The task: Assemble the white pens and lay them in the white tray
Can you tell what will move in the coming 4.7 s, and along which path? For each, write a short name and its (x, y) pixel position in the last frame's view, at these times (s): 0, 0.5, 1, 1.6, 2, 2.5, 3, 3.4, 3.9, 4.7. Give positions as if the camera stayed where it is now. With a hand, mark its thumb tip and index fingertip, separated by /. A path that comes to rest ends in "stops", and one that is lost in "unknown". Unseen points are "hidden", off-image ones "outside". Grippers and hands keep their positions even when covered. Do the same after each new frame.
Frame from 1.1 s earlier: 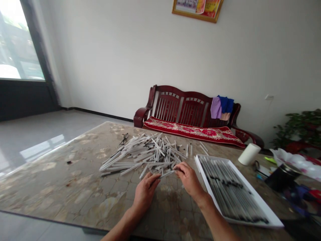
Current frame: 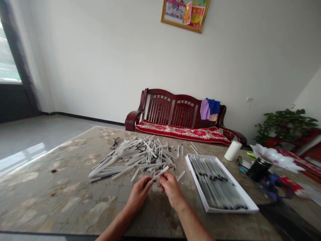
translucent white pen: (160, 175) (209, 165) (221, 164) hidden hidden hidden hidden hidden hidden hidden
translucent white pen: hidden hidden hidden hidden (173, 161) (148, 180) (156, 177) (149, 175) (137, 172) (140, 173)
translucent pen cap: (166, 169) (209, 155) hidden hidden hidden hidden hidden hidden hidden hidden
left hand: (154, 180)/(155, 182) (153, 181)/(155, 179) (153, 182)/(156, 181) (153, 182)/(155, 184) (152, 181)/(155, 182) (150, 178)/(152, 181) (151, 180)/(152, 179) (146, 173)/(148, 175) (140, 169)/(139, 173) (146, 172)/(146, 172)
right hand: (158, 174)/(157, 175) (207, 159)/(205, 163) (222, 167)/(222, 171) (175, 166)/(173, 164) (174, 164)/(173, 164) (151, 184)/(148, 183) (161, 169)/(160, 171) (155, 174)/(154, 176) (175, 168)/(174, 169) (156, 172)/(156, 172)

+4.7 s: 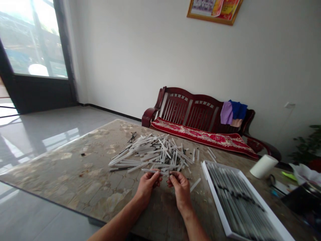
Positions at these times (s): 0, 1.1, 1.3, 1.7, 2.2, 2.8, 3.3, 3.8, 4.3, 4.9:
translucent white pen: (154, 171) (156, 173) (156, 172) (158, 174) (159, 174) (159, 175) (160, 176) (159, 175) (164, 175) (154, 172)
left hand: (161, 172)/(160, 172) (161, 173)/(161, 173) (161, 174)/(161, 173) (163, 175)/(162, 175) (164, 176)/(162, 177) (164, 176)/(163, 179) (165, 176)/(163, 181) (163, 175)/(162, 180) (162, 179)/(162, 172) (159, 172)/(158, 173)
right hand: (171, 175)/(170, 174) (170, 177)/(171, 175) (170, 176)/(171, 175) (172, 176)/(170, 183) (172, 177)/(169, 185) (171, 178)/(170, 186) (172, 178)/(169, 187) (169, 179)/(168, 187) (171, 181)/(170, 192) (187, 168)/(182, 170)

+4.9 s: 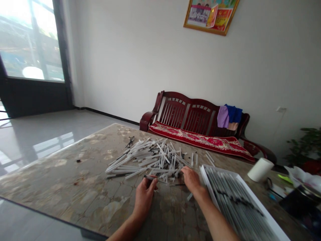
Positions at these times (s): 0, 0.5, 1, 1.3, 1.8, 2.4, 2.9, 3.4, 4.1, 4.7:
translucent white pen: (153, 178) (153, 177) (156, 178) (157, 178) (159, 179) (164, 183) (176, 181) (222, 179) hidden hidden
translucent white pen: (191, 195) (191, 195) (191, 195) (191, 195) (191, 195) (191, 195) (191, 195) (191, 195) (189, 193) (162, 183)
translucent pen cap: (181, 171) (182, 175) (170, 178) (170, 178) (168, 180) (174, 186) (189, 180) hidden hidden hidden
left hand: (158, 178)/(157, 179) (155, 174)/(154, 177) (154, 175)/(153, 178) (154, 176)/(153, 179) (156, 177)/(154, 178) (161, 180)/(159, 181) (169, 193)/(167, 185) (170, 192)/(170, 193) (169, 193)/(170, 196) (160, 178)/(160, 182)
right hand: (186, 173)/(181, 175) (182, 172)/(181, 170) (171, 178)/(172, 177) (172, 178)/(173, 178) (170, 180)/(171, 180) (172, 185)/(172, 185) (185, 177)/(182, 178) (223, 175)/(223, 178) (191, 191)/(186, 192) (176, 186)/(174, 185)

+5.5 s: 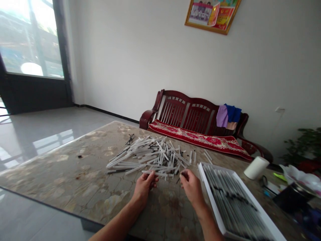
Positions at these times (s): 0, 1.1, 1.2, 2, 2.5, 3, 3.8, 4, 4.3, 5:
translucent white pen: (154, 173) (158, 174) (157, 174) (154, 172) (155, 172) (156, 173) (157, 175) (157, 175) (157, 175) (160, 177)
thin dark pen refill: (180, 173) (172, 175) (167, 175) hidden hidden hidden hidden hidden hidden hidden
left hand: (156, 171)/(155, 175) (157, 172)/(156, 175) (156, 171)/(155, 174) (156, 170)/(154, 173) (156, 171)/(156, 174) (156, 173)/(156, 173) (158, 174)/(157, 175) (158, 175)/(157, 176) (158, 174)/(157, 175) (160, 175)/(159, 178)
right hand: (181, 176)/(180, 177) (174, 177)/(175, 176) (172, 178)/(173, 173) (178, 174)/(176, 173) (172, 174)/(172, 174) (169, 177)/(170, 176) (170, 178)/(169, 179) (171, 178)/(170, 181) (172, 177)/(167, 181) (172, 179)/(169, 189)

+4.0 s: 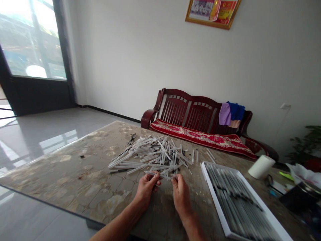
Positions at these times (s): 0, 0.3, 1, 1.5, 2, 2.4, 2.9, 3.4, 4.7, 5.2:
translucent white pen: (159, 175) (159, 175) (161, 177) (161, 176) (162, 179) (167, 180) (154, 174) (153, 173) (158, 175) (162, 173)
translucent pen cap: hidden hidden hidden hidden hidden hidden (176, 175) (174, 174) (168, 177) (170, 172)
left hand: (160, 174)/(159, 175) (160, 174)/(159, 175) (162, 175)/(161, 178) (161, 175)/(161, 179) (163, 177)/(162, 181) (164, 182)/(163, 176) (156, 172)/(156, 173) (155, 170)/(156, 176) (158, 173)/(157, 175) (155, 172)/(155, 169)
right hand: (173, 178)/(172, 180) (174, 177)/(169, 181) (174, 179)/(171, 188) (173, 179)/(171, 187) (174, 179)/(172, 191) (176, 181)/(177, 193) (178, 177)/(176, 175) (174, 174)/(173, 175) (170, 177)/(167, 177) (170, 172)/(168, 170)

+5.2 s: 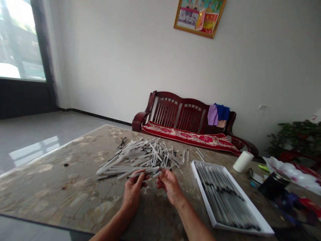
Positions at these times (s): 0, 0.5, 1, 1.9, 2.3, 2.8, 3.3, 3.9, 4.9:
translucent white pen: (152, 175) (187, 167) (200, 167) hidden hidden hidden hidden hidden hidden
translucent white pen barrel: hidden hidden hidden (179, 165) (153, 178) (141, 175) (143, 175) (143, 174) (140, 173)
thin dark pen refill: hidden hidden hidden hidden hidden hidden (175, 174) (172, 175) (163, 179)
translucent pen cap: (160, 173) (192, 162) hidden hidden hidden hidden hidden hidden hidden
left hand: (146, 174)/(146, 172) (158, 186)/(160, 180) (158, 185)/(160, 183) (157, 186)/(159, 185) (155, 179)/(155, 177) (144, 171)/(145, 175) (149, 173)/(148, 175) (149, 173)/(149, 176) (144, 171)/(146, 176)
right hand: (160, 173)/(159, 171) (189, 159)/(189, 163) (199, 163)/(199, 164) (180, 168)/(180, 172) (158, 181)/(159, 179) (173, 172)/(172, 176) (185, 172)/(181, 176) (179, 173)/(176, 171) (171, 181)/(168, 183)

